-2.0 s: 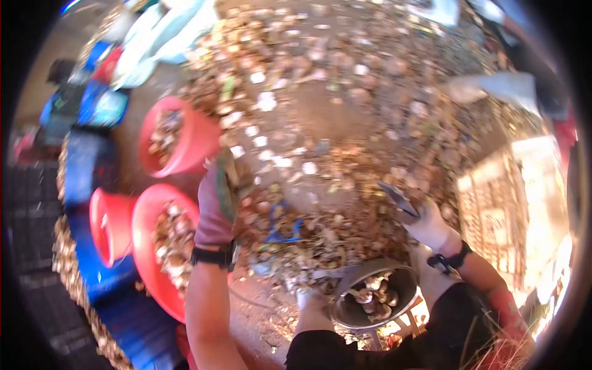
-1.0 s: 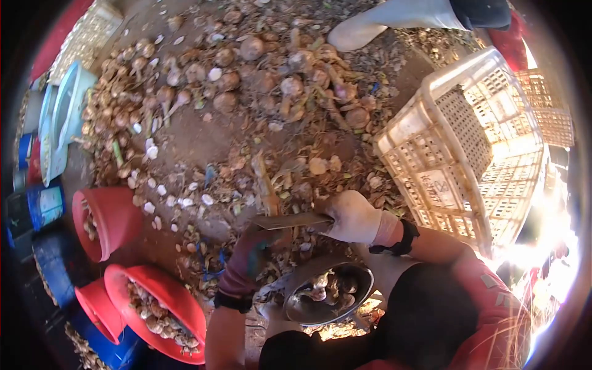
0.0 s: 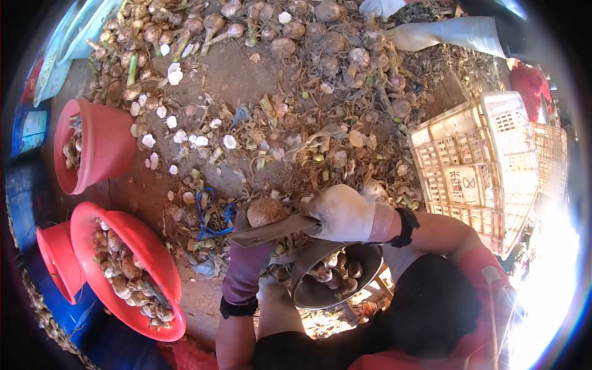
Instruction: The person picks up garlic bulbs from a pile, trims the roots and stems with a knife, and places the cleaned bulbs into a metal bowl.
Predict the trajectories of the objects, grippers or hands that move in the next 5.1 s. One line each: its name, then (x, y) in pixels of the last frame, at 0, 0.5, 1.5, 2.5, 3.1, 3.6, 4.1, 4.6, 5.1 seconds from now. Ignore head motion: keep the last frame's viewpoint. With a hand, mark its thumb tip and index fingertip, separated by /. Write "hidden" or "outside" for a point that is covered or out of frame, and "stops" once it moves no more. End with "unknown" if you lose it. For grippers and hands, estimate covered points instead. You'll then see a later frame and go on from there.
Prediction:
knife: (275, 230) (288, 226) (347, 157) (309, 188) (330, 161) (300, 222) (337, 180) (340, 172) (363, 151)
garlic bulb with long dry stem: (265, 213) (281, 214) hidden hidden hidden hidden hidden hidden hidden
pale garlic bulb with stem: (359, 58) (359, 58) (359, 58) (299, 175) (329, 245) (262, 180) (320, 236) hidden hidden
left hand: (276, 228)/(261, 203) (289, 228)/(284, 217) (327, 222)/(327, 190) (309, 200)/(301, 177) (333, 256)/(329, 226) (262, 204)/(248, 168) (325, 250)/(319, 219) (164, 237)/(166, 206) (332, 107)/(322, 81)
right hand: (308, 229)/(308, 217) (322, 222)/(311, 203) (361, 167)/(361, 165) (345, 195)/(345, 185) (342, 175)/(343, 171) (329, 218)/(332, 209) (336, 184)/(337, 181) (342, 184)/(342, 176) (374, 161)/(375, 158)

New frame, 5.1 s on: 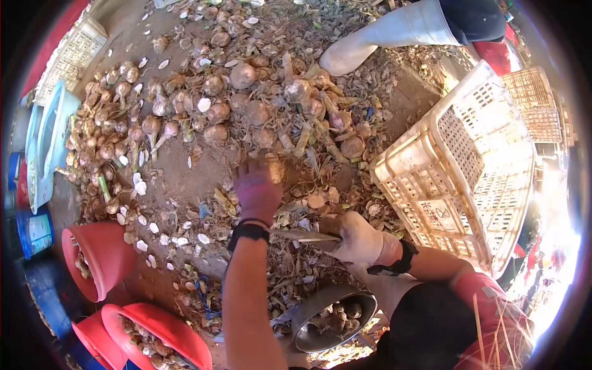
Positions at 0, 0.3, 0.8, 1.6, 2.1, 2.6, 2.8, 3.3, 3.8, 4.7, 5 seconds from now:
knife: (304, 237) (283, 242) (301, 219) (278, 255) (309, 221) (295, 224) (256, 257) (257, 280) (256, 320) (265, 324) (306, 254)
pinkish garlic bulb with stem: (271, 168) (270, 228) (276, 316) (295, 342) hidden hidden hidden hidden hidden hidden hidden
brown garlic bulb: (216, 135) (216, 135) (216, 135) (216, 135) (216, 134) (226, 208) (244, 269) (254, 293) (259, 293) (250, 310) (299, 343)
left hand: (277, 182)/(260, 159) (283, 245)/(266, 222) (274, 319)/(255, 295) (302, 357)/(304, 329) (226, 143)/(203, 139) (222, 208)/(219, 199) (249, 281)/(241, 259) (266, 317)/(241, 281) (272, 311)/(256, 299) (259, 337)/(239, 310) (285, 342)/(284, 320)
right hand: (317, 245)/(320, 238) (308, 248)/(310, 240) (304, 237)/(307, 233) (290, 265)/(293, 255) (314, 235)/(316, 228) (302, 234)/(308, 228) (281, 260)/(286, 251) (273, 288)/(276, 280) (289, 313)/(285, 301) (287, 320)/(290, 308) (305, 277)/(307, 266)

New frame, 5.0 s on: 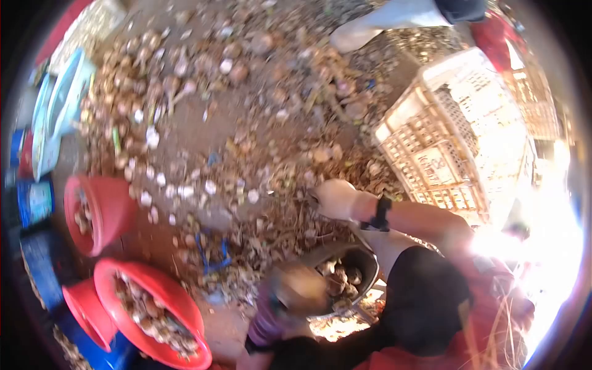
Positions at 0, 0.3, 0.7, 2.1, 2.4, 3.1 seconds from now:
knife: (311, 196) (296, 193) (314, 166) (258, 214) (256, 245) (302, 186)
brown garlic bulb: (276, 95) (276, 95) hidden (249, 232) (252, 232) (283, 274)
left hand: (288, 276)/(288, 256) (310, 234)/(312, 204) (276, 108)/(270, 101) (267, 257)/(242, 219) (254, 252)/(240, 228) (290, 277)/(272, 252)
right hand: (309, 219)/(312, 209) (317, 198)/(318, 192) (333, 177)/(332, 166) (274, 227)/(278, 220) (284, 236)/(282, 226) (299, 197)/(301, 193)

